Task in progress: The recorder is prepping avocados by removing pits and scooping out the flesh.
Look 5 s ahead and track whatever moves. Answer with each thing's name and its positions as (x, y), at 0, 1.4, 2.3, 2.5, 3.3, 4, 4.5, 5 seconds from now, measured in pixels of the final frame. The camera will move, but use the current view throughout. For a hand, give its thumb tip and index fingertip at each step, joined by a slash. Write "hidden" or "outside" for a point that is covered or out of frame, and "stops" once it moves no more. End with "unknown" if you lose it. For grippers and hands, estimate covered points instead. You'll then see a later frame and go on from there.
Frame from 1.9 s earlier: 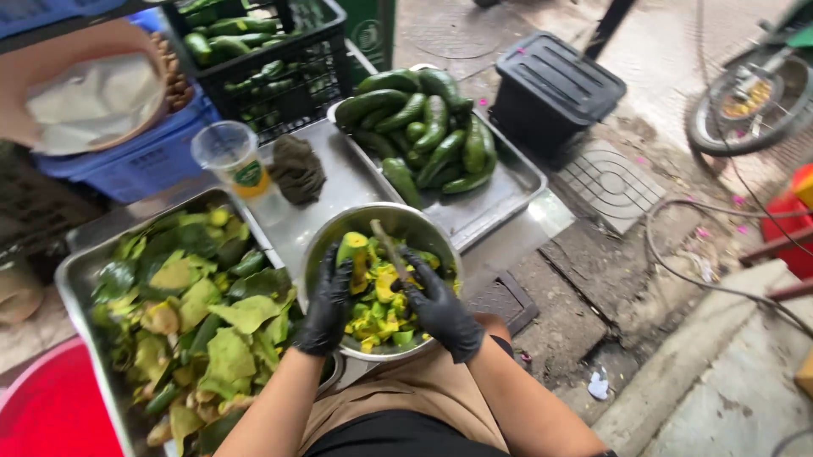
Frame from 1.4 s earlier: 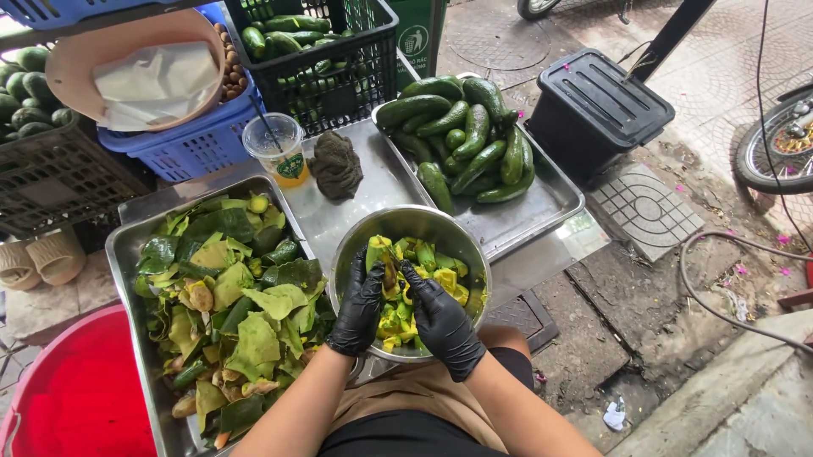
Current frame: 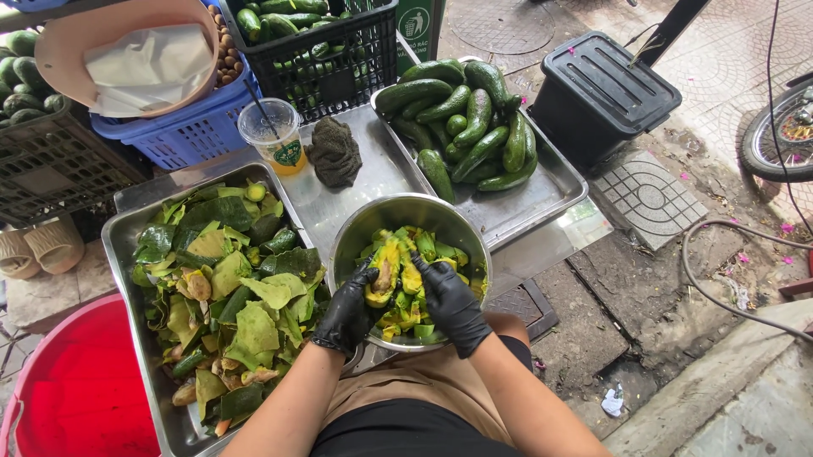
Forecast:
knife with orange handle: hidden (395, 272) (397, 265) (401, 269) (442, 255) (437, 271) (445, 259) (429, 260)
peeled avocado piece: (385, 272) (369, 265) (370, 254) (374, 256) (399, 263) (407, 269) (405, 269) (400, 274)
brown avocado pit: hidden hidden hidden hidden (398, 258) (411, 272) (419, 276) (413, 270)
left hand: (373, 269)/(382, 258) (390, 272)/(383, 241) (389, 254)/(384, 239) (390, 263)/(383, 242) (393, 272)/(399, 255) (411, 282)/(408, 262) (399, 276)/(402, 263) (401, 284)/(409, 261)
right hand: (431, 287)/(413, 254) (422, 312)/(409, 284) (424, 303)/(405, 271) (425, 306)/(409, 273) (436, 283)/(440, 253) (426, 286)/(428, 258) (437, 285)/(435, 271) (419, 295)/(415, 282)

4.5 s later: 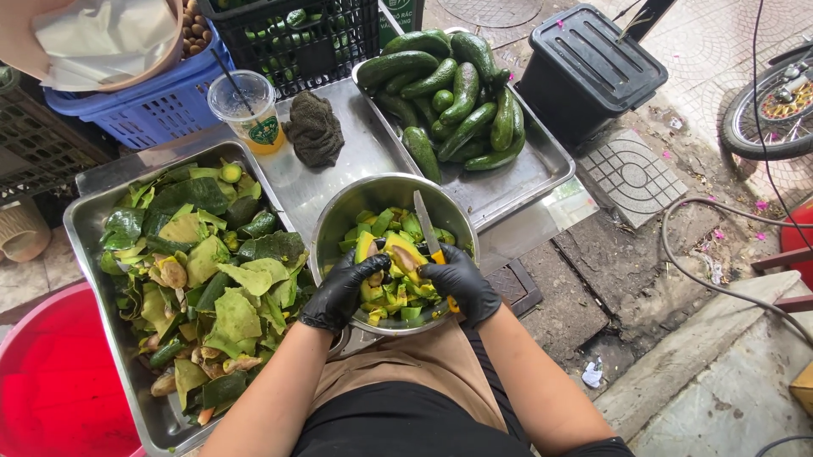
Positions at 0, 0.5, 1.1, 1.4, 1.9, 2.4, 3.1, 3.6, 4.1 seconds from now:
knife with orange handle: (431, 241) (413, 243) (417, 257) (415, 256) (426, 226) (398, 259) (431, 228) (422, 230) (436, 220)
brown avocado pit: (404, 259) (397, 254) (390, 250) (393, 254) hidden hidden hidden hidden hidden
left hand: (383, 260)/(386, 247) (385, 268)/(393, 244) (380, 260)/(383, 246) (391, 269)/(386, 245) (400, 266)/(395, 246) (396, 259)/(389, 245) (407, 269)/(401, 241) stops
right hand: (422, 268)/(421, 254) (403, 279)/(400, 266) (397, 268)/(399, 259) (400, 269)/(405, 264) (419, 257)/(419, 252) (406, 271)/(406, 249) (426, 253)/(426, 244) (416, 259)/(411, 248) (428, 249)/(423, 249)

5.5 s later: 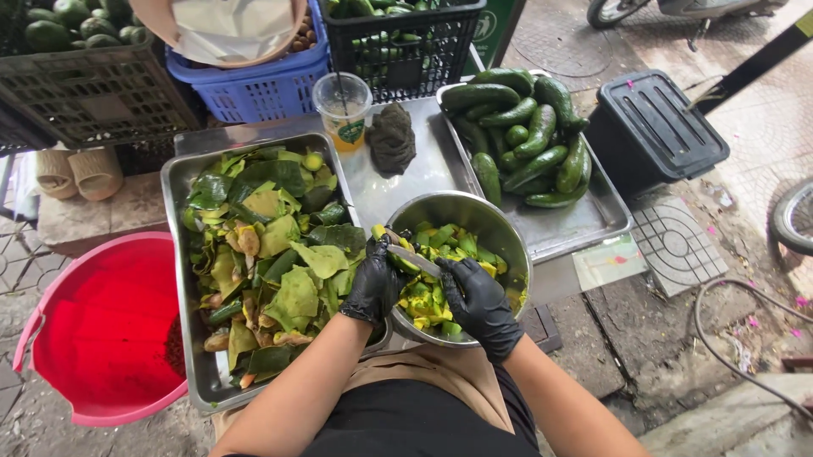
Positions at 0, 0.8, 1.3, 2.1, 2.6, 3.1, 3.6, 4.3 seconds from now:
knife with orange handle: (424, 265) (442, 251) (459, 238) (471, 256) (370, 223) (403, 244) (430, 261) (495, 220)
peeled avocado piece: (393, 250) (426, 261) (428, 248) (436, 247) (426, 251) (416, 255) (428, 276) (440, 261)
brown avocado pit: (395, 239) (421, 250) (437, 256) (446, 259) (321, 251) (276, 288) stops
left hand: (383, 237)/(398, 236) (433, 257)/(427, 242) (427, 247)/(440, 246) (436, 250)/(449, 252) (410, 243)/(433, 250) (407, 247)/(429, 251) (421, 251)/(435, 258) (436, 251)/(448, 251)
right hand: (447, 277)/(442, 257) (435, 281)/(438, 260) (449, 263)/(442, 253) (466, 258)/(451, 254) (377, 252)/(373, 239) (434, 281)/(420, 261) (437, 275)/(427, 250) (480, 221)/(479, 219)

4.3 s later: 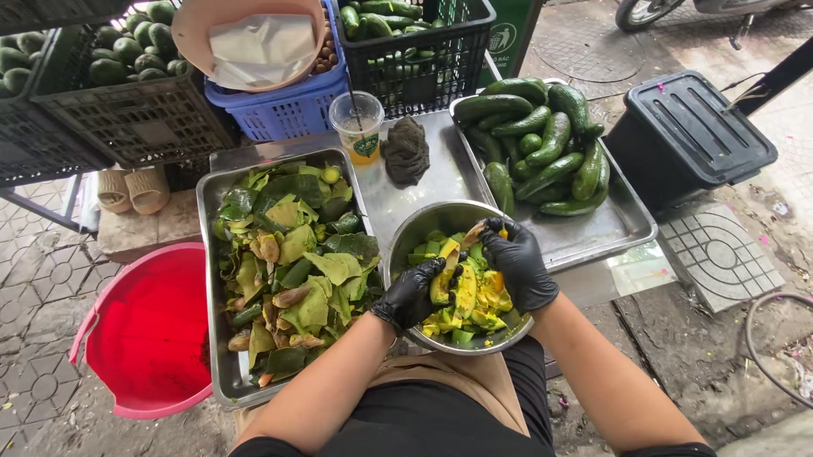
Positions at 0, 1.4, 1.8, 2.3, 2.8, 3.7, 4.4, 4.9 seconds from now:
knife with orange handle: (495, 230) (346, 254) (353, 237) (602, 155) hidden hidden hidden (403, 267)
long green avocado: (588, 171) (588, 171) (588, 171) (601, 143) hidden hidden hidden (289, 264)
left hand: (441, 261)/(454, 260) (118, 328)/(199, 286) (129, 317)/(220, 280) (275, 290)/(285, 296) (341, 285)/(350, 286) unknown
right hand: (481, 231)/(480, 229) (339, 270)/(337, 258) (350, 260)/(358, 247) (573, 161)/(593, 159) (416, 147)/(422, 139) (382, 226)/(373, 216) (320, 272)/(307, 265) (366, 277)/(354, 271)

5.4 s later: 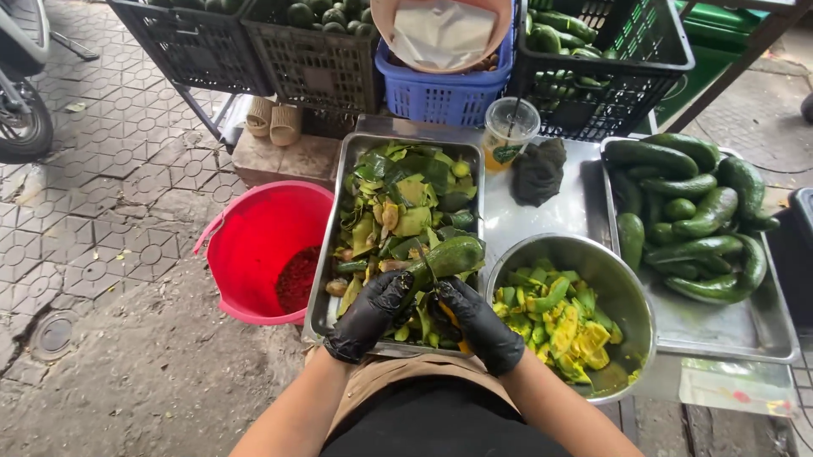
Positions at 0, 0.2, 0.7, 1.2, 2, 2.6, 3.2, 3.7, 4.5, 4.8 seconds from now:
knife with orange handle: (438, 289) (429, 276) (433, 269) (490, 253) (439, 304) (441, 296) (449, 309) (432, 290) (438, 302) (435, 304)
long green avocado: (438, 263) (435, 268) (423, 280) (353, 266) (395, 294) (414, 293) (394, 276) (404, 291) (418, 293) (408, 283)
left hand: (405, 283)/(418, 279) (416, 295)/(421, 278) (418, 290)/(421, 272) (341, 262)/(351, 247) (399, 298)/(392, 273) (407, 292)/(399, 265) (373, 271)/(382, 254) (392, 277)/(403, 260) (415, 306)/(415, 271) (407, 292)/(401, 257)
right hand: (442, 289)/(429, 278) (436, 280)/(423, 282) (439, 259)/(433, 280) (485, 237)/(463, 250) (442, 295)/(422, 297) (451, 293)/(439, 308) (444, 310)/(444, 283) (451, 326)/(443, 289) (489, 349)/(447, 300) (482, 345)/(442, 304)

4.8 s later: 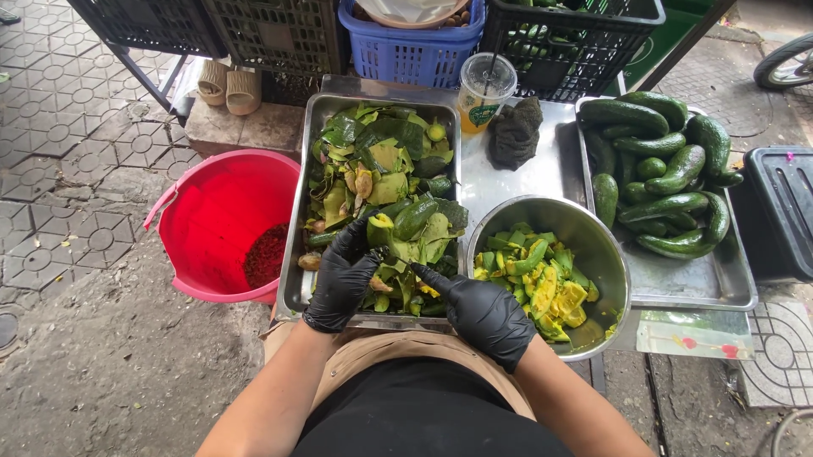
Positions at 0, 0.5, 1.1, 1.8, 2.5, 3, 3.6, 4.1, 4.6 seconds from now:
knife with orange handle: (409, 264) (418, 273) (429, 284) (433, 282) (419, 280) (417, 277) (415, 284) (433, 277) (432, 290)
long green avocado: (380, 234) (378, 238) (385, 243) (385, 242) (384, 245) (388, 250) (389, 254) (400, 257) (382, 250)
left hand: (381, 254)/(374, 218) (367, 243)/(370, 219) (371, 243)/(376, 220) (371, 244)/(376, 219) (375, 255)/(372, 224) (384, 265)/(377, 230) (384, 270)/(380, 234) (390, 264)/(391, 236) (372, 260)/(366, 227)
right hand: (456, 303)/(416, 264) (445, 299)/(436, 263) (458, 315)/(443, 279) (461, 318)/(445, 279) (445, 314)/(432, 279) (442, 308)/(431, 271) (437, 311)/(426, 272) (441, 309)/(435, 267) (458, 317)/(444, 280)

